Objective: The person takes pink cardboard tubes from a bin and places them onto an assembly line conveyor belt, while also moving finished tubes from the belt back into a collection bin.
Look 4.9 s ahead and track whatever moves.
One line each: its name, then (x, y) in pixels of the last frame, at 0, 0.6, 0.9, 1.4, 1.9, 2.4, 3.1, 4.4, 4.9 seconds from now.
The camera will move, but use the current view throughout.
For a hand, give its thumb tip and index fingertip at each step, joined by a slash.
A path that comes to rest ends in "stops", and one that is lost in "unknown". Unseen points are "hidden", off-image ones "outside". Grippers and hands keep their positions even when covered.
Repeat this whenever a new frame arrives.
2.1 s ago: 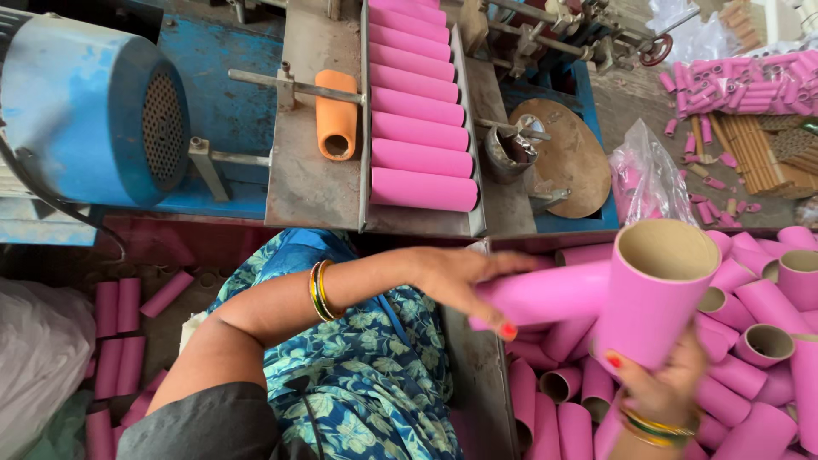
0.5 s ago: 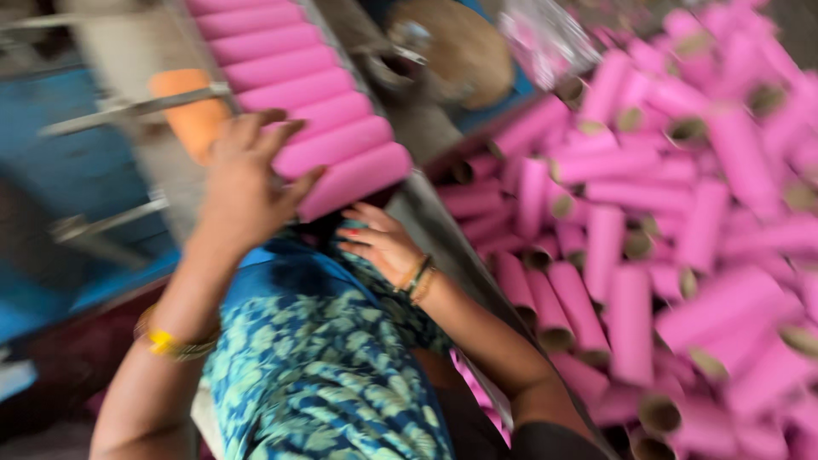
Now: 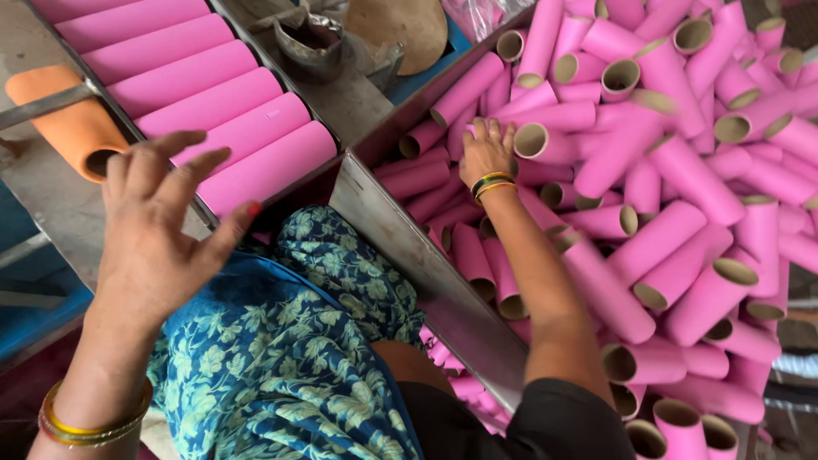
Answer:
pink cardboard tube: (550, 144) (519, 97) (392, 163) (222, 256) (126, 210) outside outside hidden hidden
pink cardboard tube: hidden hidden hidden hidden (491, 191) (463, 174) (343, 201) (168, 71) (168, 71)
pink cardboard tube: hidden hidden hidden hidden (485, 160) (456, 177) (400, 210) (196, 109) (196, 109)
left hand: (243, 206)/(213, 150) (296, 249)/(277, 182) (381, 221)/(373, 124) (276, 269)/(271, 191) (225, 182)/(214, 123) (274, 240)/(257, 178) (308, 284)/(292, 209) (347, 414)/(392, 387) (379, 422)/(414, 390)
right hand: (469, 154)/(469, 131) (496, 116)/(509, 105) (455, 173)/(450, 129) (468, 133)/(469, 125) (491, 188)/(496, 126) (481, 198)/(466, 136) (404, 263)/(396, 224) (514, 222)/(512, 200) (513, 256)/(513, 212)

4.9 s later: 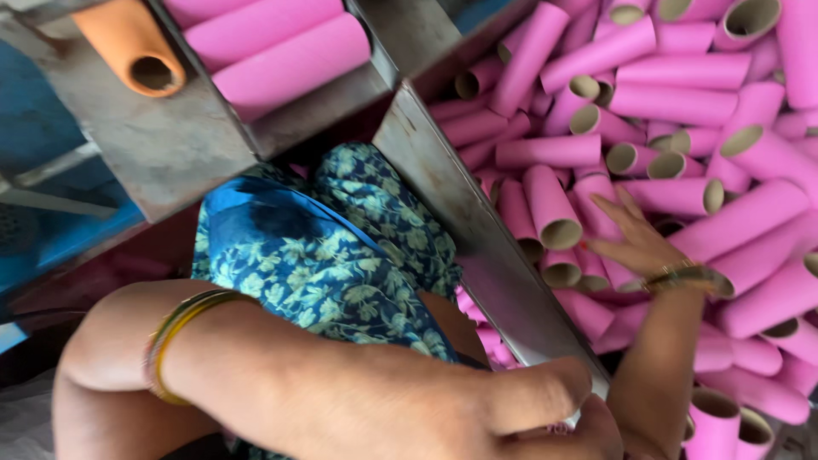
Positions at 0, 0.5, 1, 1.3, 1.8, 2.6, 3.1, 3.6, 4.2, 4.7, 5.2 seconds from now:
pink cardboard tube: hidden hidden (542, 193) (554, 194) (630, 169) (346, 72) (341, 53) (322, 60) (331, 34) (286, 24) (278, 20)
bunch of pink cardboard tubes: (550, 217) (591, 235) (624, 239) (606, 231) (639, 228) (371, 164) (365, 158) (366, 151) (372, 139) (375, 146) (379, 150)
left hand: (493, 417)/(539, 393) (542, 215)/(573, 180) (558, 207)/(534, 199) (573, 196)/(544, 179) (586, 238)/(606, 180) (357, 111)/(351, 64) (370, 77)/(340, 42) (328, 104)/(318, 43) (344, 71)/(316, 23) (338, 49)/(310, 4) (328, 148)/(333, 69)
right hand: (592, 250)/(600, 202) (587, 243)/(582, 197) (621, 241)/(617, 224) (632, 242)/(605, 242) (640, 261)/(613, 220) (374, 210)/(355, 164) (378, 200)/(350, 167) (381, 187)/(349, 162) (384, 184)/(366, 151) (383, 172)/(373, 159) (382, 167)/(369, 158)

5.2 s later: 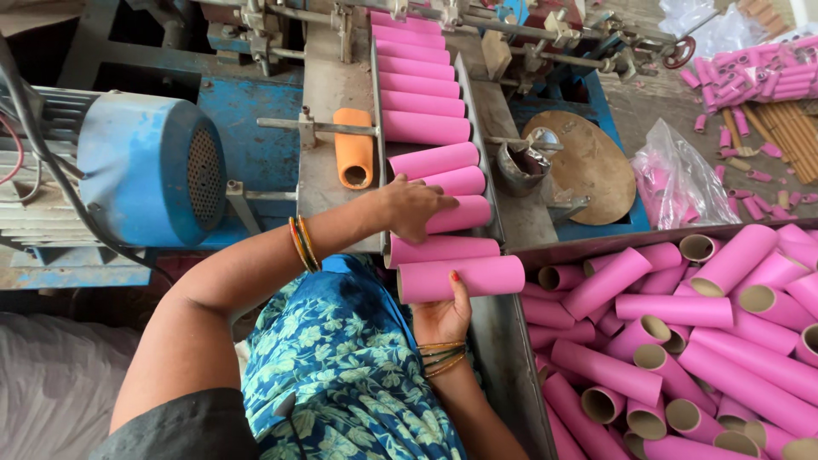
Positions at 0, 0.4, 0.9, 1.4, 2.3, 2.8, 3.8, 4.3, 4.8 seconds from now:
pink cardboard tube: (435, 160) (433, 139) (432, 138) (426, 121) hidden hidden hidden hidden hidden
bunch of pink cardboard tubes: (454, 266) (455, 265) (457, 251) (442, 231) (442, 182) stops
pink cardboard tube: hidden hidden hidden hidden (628, 341) (543, 342) (447, 233) (429, 151) (429, 151)
pink cardboard tube: hidden hidden hidden hidden hidden hidden (691, 421) (538, 337) (433, 176)
pink cardboard tube: hidden hidden hidden hidden hidden hidden hidden (617, 447) (592, 428)
left hand: (424, 245)/(451, 199) (423, 185)/(432, 135) (402, 162)/(415, 148) (414, 253)/(431, 207) (461, 296)/(484, 258) (514, 381)/(534, 325) (473, 253)/(492, 209) (510, 356)/(561, 317) (502, 317)/(522, 241)
right hand: (455, 275)/(449, 265) (456, 273)/(452, 265) (447, 270)/(451, 250) (441, 272)/(439, 245) (599, 362)/(616, 332) (792, 426)/(803, 429) (590, 350)/(597, 315) (661, 414)/(676, 393) (655, 371)/(675, 360)

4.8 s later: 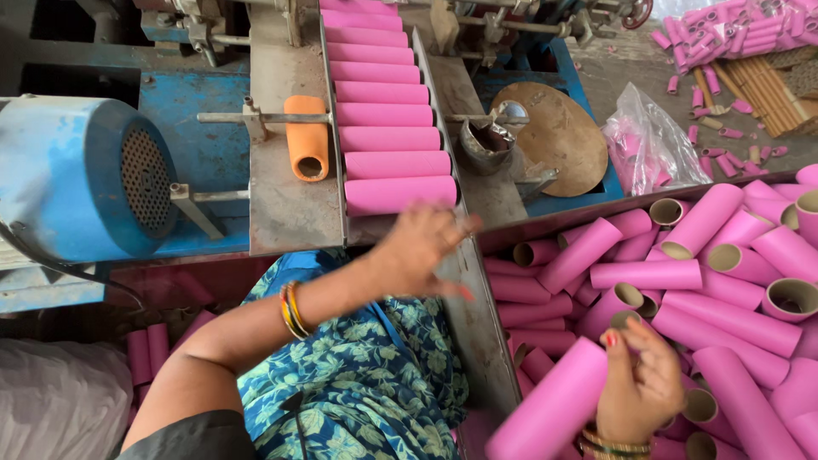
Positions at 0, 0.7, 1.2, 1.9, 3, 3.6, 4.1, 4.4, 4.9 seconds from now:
pink cardboard tube: (550, 402) (411, 231) (382, 181) (382, 181) (382, 181) (382, 181) hidden hidden hidden
pink cardboard tube: hidden hidden (618, 213) (411, 277) (396, 143) stops
pair of pink cardboard tubes: hidden hidden hidden hidden (592, 266) (415, 246) (402, 208) (407, 184) (407, 184)
pink cardboard tube: hidden hidden hidden hidden hidden hidden (640, 322) (661, 343) (623, 326)
left hand: (462, 299)/(477, 220) (404, 243)/(443, 213) (465, 274)/(477, 189) (406, 306)/(442, 246) (414, 322)/(427, 277) (423, 285)/(435, 274) (403, 260)/(412, 247) (407, 255)/(416, 240) (411, 255)/(419, 238)
right hand: (610, 338)/(628, 326) (599, 242)/(630, 217) (636, 242)/(645, 236) (554, 289)/(541, 270) (648, 277)/(644, 262) (477, 243)/(471, 225) (674, 295)/(680, 268) (673, 338)/(704, 314) (661, 327)/(699, 318)

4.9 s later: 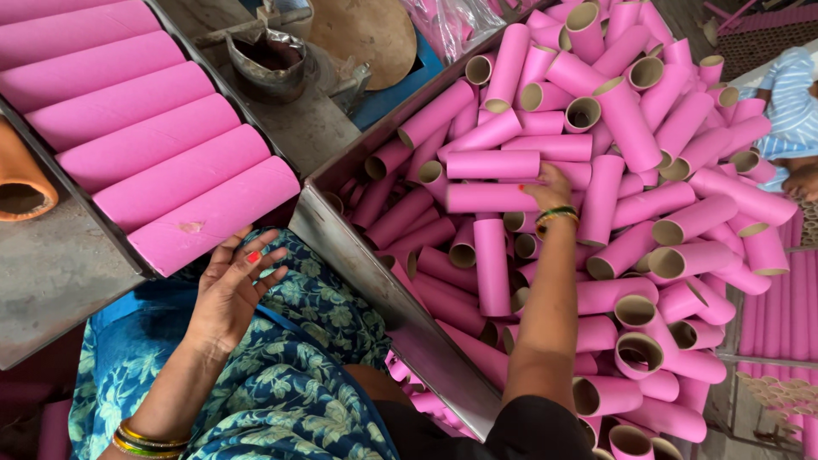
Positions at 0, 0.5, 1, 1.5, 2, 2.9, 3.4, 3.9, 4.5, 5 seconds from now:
pink cardboard tube: (492, 165) (521, 130) (230, 239) (120, 186) stops
pink cardboard tube: (495, 198) (497, 171) (263, 274) (246, 272) (249, 231) (222, 213) (173, 161) stops
pink cardboard tube: hidden hidden hidden hidden hidden hidden hidden (372, 251) (224, 213) (156, 162)
pink cardboard tube: hidden hidden hidden hidden hidden hidden hidden (393, 309) (366, 284) (317, 284)
pink cardboard tube: hidden hidden hidden hidden hidden hidden hidden hidden (462, 310) (485, 282)
left hand: (249, 254)/(252, 226) (266, 263)/(270, 234) (290, 299)/(309, 269) (282, 273)/(288, 257) (287, 232)/(293, 219) (267, 232)/(268, 216) (279, 237)/(278, 216) (366, 281)/(362, 200) (242, 216)/(256, 161) (332, 287)/(330, 211)
right hand: (523, 185)/(547, 162) (548, 162)/(561, 154) (340, 213)/(332, 205) (329, 182)/(332, 149) (388, 182)/(391, 135) (413, 173)/(423, 160) (436, 171)/(435, 165) (459, 240)/(460, 214) (445, 215)/(447, 162) (393, 226)/(393, 168)

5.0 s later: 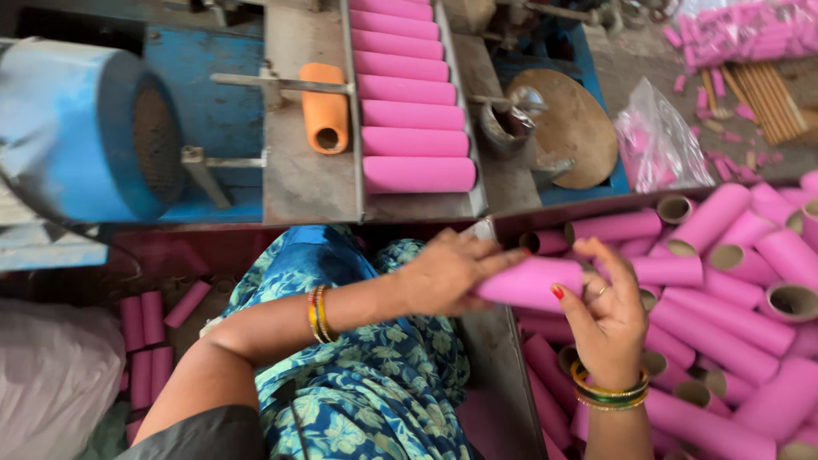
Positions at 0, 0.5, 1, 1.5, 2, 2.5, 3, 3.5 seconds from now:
pink cardboard tube: (530, 284) (453, 204) (428, 167) stops
pink cardboard tube: (595, 394) (594, 397) (601, 276) (437, 231) (443, 211) (423, 188) stops
pink cardboard tube: hidden hidden hidden (579, 357) (603, 356) (560, 293) (432, 225) (428, 219)
pink cardboard tube: hidden hidden hidden hidden hidden hidden (626, 309) (628, 262)
left hand: (486, 305)/(526, 248) (420, 211)/(454, 182) (537, 308)/(578, 229) (421, 235)/(449, 205) (428, 236)/(429, 186) (493, 304)/(538, 245) (407, 223)/(431, 188) (466, 281)/(471, 186)
right hand: (566, 287)/(598, 243) (598, 343)/(620, 331) (638, 315)/(643, 291) (584, 354)/(575, 334) (615, 350)/(610, 345) (628, 285)/(614, 262) (586, 289)/(615, 282) (641, 276)/(658, 284)

